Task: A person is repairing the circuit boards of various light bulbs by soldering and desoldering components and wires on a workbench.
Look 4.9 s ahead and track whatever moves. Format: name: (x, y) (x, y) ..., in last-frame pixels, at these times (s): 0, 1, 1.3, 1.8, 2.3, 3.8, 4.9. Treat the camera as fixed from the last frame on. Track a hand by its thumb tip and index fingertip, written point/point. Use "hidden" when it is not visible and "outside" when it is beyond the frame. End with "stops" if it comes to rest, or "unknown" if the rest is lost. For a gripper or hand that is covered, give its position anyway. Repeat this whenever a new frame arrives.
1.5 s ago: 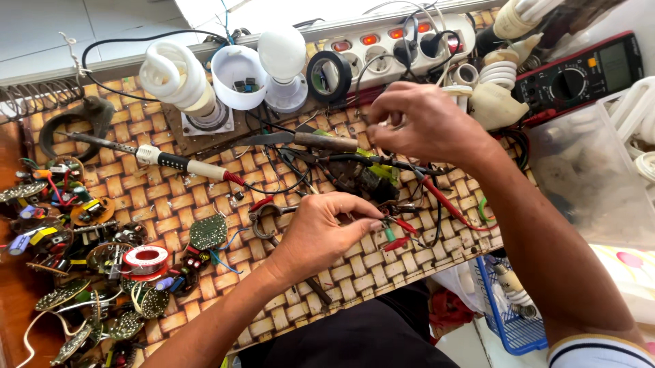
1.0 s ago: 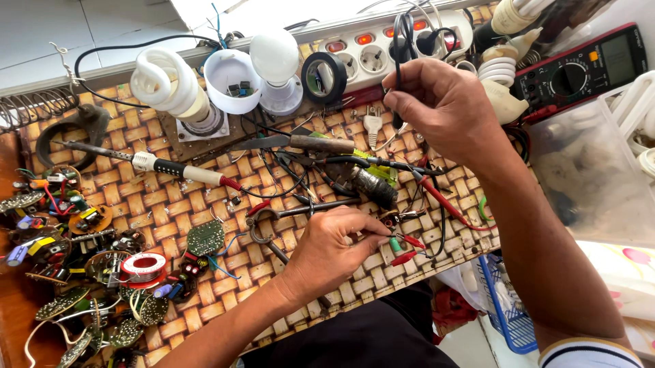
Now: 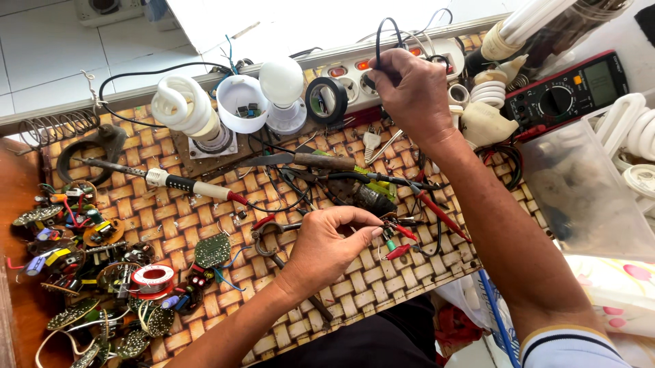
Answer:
small round circuit board with green capacitor: (389, 230) (390, 228) (389, 227) (388, 228) (388, 227) (394, 194) (392, 190)
red alligator clip: (398, 251) (396, 248) (396, 248) (395, 249) (395, 248) (395, 205) (393, 201)
red alligator clip: (405, 232) (405, 228) (404, 228) (404, 228) (403, 227) (409, 187) (406, 184)
left hand: (380, 228)/(382, 225) (380, 222)/(382, 223) (379, 222)/(381, 223) (379, 223)/(381, 221) (378, 221)/(380, 222) (385, 180)/(387, 172) (382, 175)/(384, 167)
right hand: (369, 73)/(371, 65) (368, 73)/(372, 73) (368, 75)/(373, 77) (368, 76)/(374, 80) (367, 76)/(373, 79) (376, 79)/(377, 73) (379, 79)/(379, 73)

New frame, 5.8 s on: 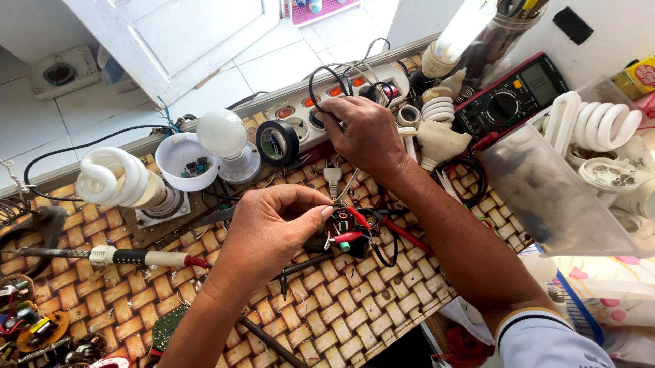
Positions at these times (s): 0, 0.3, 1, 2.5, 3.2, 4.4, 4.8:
small round circuit board with green capacitor: (343, 226) (342, 224) (342, 226) (329, 262) (303, 236) stops
black power plug with cord: (319, 118) (318, 117) (318, 117) (336, 182) stops
red alligator clip: (347, 236) (346, 236) (347, 236) (353, 265) (349, 280) (342, 298) (342, 298)
red alligator clip: (357, 217) (357, 216) (359, 216) (341, 253) hidden hidden hidden
black test lead connector: hidden hidden hidden (344, 238) (333, 231) (327, 226) (327, 228)
left hand: (331, 213)/(333, 205) (330, 212)/(332, 204) (330, 212)/(334, 204) (314, 261)/(317, 255) (276, 245)/(274, 241) (277, 241)/(272, 236) (294, 245)/(289, 234)
right hand: (319, 113)/(318, 109) (319, 112)/(318, 108) (320, 111)/(318, 108) (340, 255)/(339, 251) (341, 282)/(337, 269) (325, 229)/(326, 224) (326, 230)/(325, 223)

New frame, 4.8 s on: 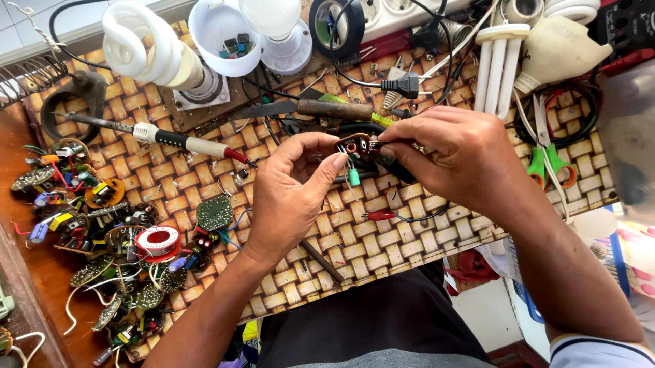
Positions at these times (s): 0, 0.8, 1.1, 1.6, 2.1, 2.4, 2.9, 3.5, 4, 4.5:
small round circuit board with green capacitor: (355, 147) (346, 139) (350, 139) (342, 135) (346, 138) (344, 134) (349, 137) (340, 135) (351, 157) (361, 175)
black test lead connector: (385, 145) (382, 134) (388, 139) (400, 121) (384, 142) (391, 143) (390, 153) (388, 156) hidden hidden
left hand: (343, 157)/(338, 144) (328, 144)/(329, 139) (329, 143)/(331, 139) (319, 138)/(322, 136) (323, 140)/(326, 135) (320, 138)/(324, 134) (326, 138)/(330, 133) (313, 140)/(317, 135) (325, 157)/(331, 150) (340, 171)/(346, 159)
right hand: (383, 148)/(384, 139) (390, 140)/(392, 125) (387, 145)/(382, 129) (400, 127)/(399, 113) (397, 137)/(383, 130) (390, 147)/(387, 134) (383, 142)/(381, 135) (382, 171)/(380, 127) (376, 173)/(371, 142) (384, 179)/(383, 163)

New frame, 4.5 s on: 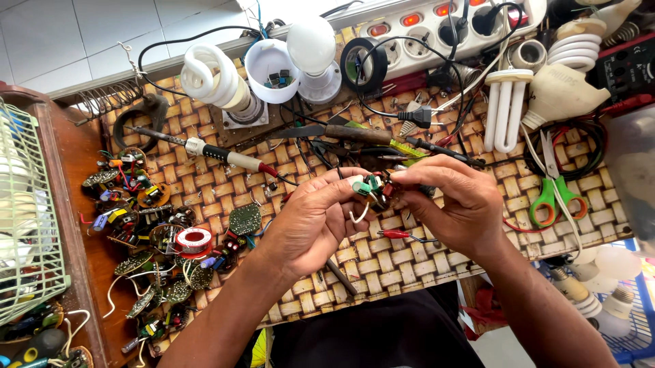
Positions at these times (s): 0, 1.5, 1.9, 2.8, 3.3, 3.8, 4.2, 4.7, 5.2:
small round circuit board with green capacitor: (378, 188) (370, 195) (362, 196) (360, 191) stops
left hand: (359, 184)/(365, 175) (354, 214)/(348, 187) (343, 206)/(349, 188) (347, 211)/(348, 194) (348, 214)/(347, 196) (348, 215)/(335, 194) (351, 217)/(330, 194) (346, 214)/(330, 199) (349, 214)/(350, 189)
right hand: (397, 192)/(397, 177) (388, 204)/(392, 185) (379, 199)/(381, 186) (379, 201)/(382, 188) (383, 203)/(386, 190) (384, 202)/(386, 186) (383, 201)/(386, 187) (380, 200)/(385, 187) (378, 199)/(382, 186)

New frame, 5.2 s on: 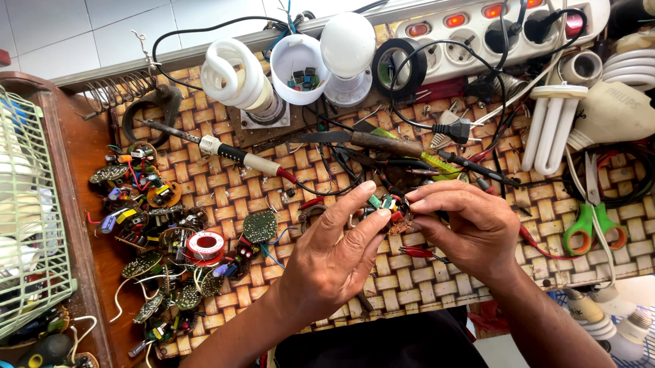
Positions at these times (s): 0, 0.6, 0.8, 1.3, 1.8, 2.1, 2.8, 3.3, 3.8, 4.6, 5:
small round circuit board with green capacitor: (393, 212) (390, 222) (386, 228) (342, 245) (288, 263) (260, 257) (212, 252) (160, 255) (148, 246) (141, 245) (149, 240)
soldering iron with black and white handle: (215, 146) (215, 146) (215, 146) (215, 146) (215, 146) (215, 146) (217, 149) (246, 160) (298, 232) stops
left hand: (379, 236)/(384, 212) (374, 241)/(381, 220) (370, 243)/(375, 225) (323, 258)/(329, 239) (265, 281)/(281, 255) (242, 273)/(251, 253) (191, 276)/(197, 256) (151, 282)/(149, 261) (146, 272)/(140, 255) (138, 271)/(134, 252) (145, 267)/(137, 248)
right hand: (410, 220)/(415, 207) (408, 221)/(412, 207) (402, 220)/(403, 206) (356, 229)/(352, 221) (295, 246)/(290, 238) (267, 239)/(262, 227) (223, 183)/(229, 157) (249, 195)/(251, 168) (281, 252)/(292, 224) (285, 249)/(292, 225) (292, 248)/(296, 225)

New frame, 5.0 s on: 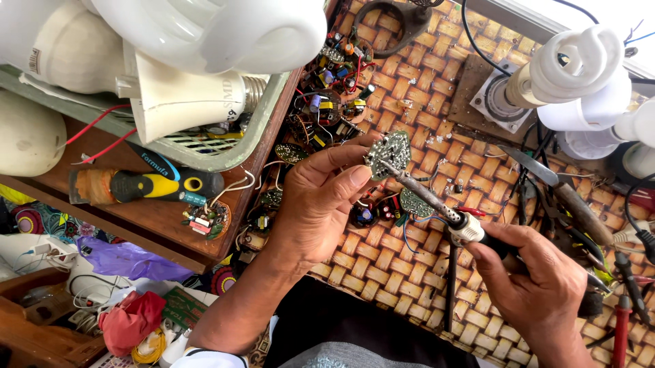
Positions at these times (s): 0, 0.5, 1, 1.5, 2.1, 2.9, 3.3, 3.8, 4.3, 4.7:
small round circuit board with green capacitor: (389, 154) (385, 155) (383, 157) (382, 157) stops
left hand: (365, 175)/(367, 151) (364, 174)/(367, 152) (362, 176)/(366, 155) (362, 177)/(362, 153) (353, 169)/(360, 154) (356, 177)/(355, 163) (354, 176)/(353, 162) (353, 170)/(360, 155) stops
right hand: (473, 246)/(489, 229) (466, 248)/(488, 235) (466, 248)/(488, 236) (462, 250)/(485, 234) (458, 249)/(480, 232) (461, 249)/(482, 231) (461, 248)/(482, 232) stops

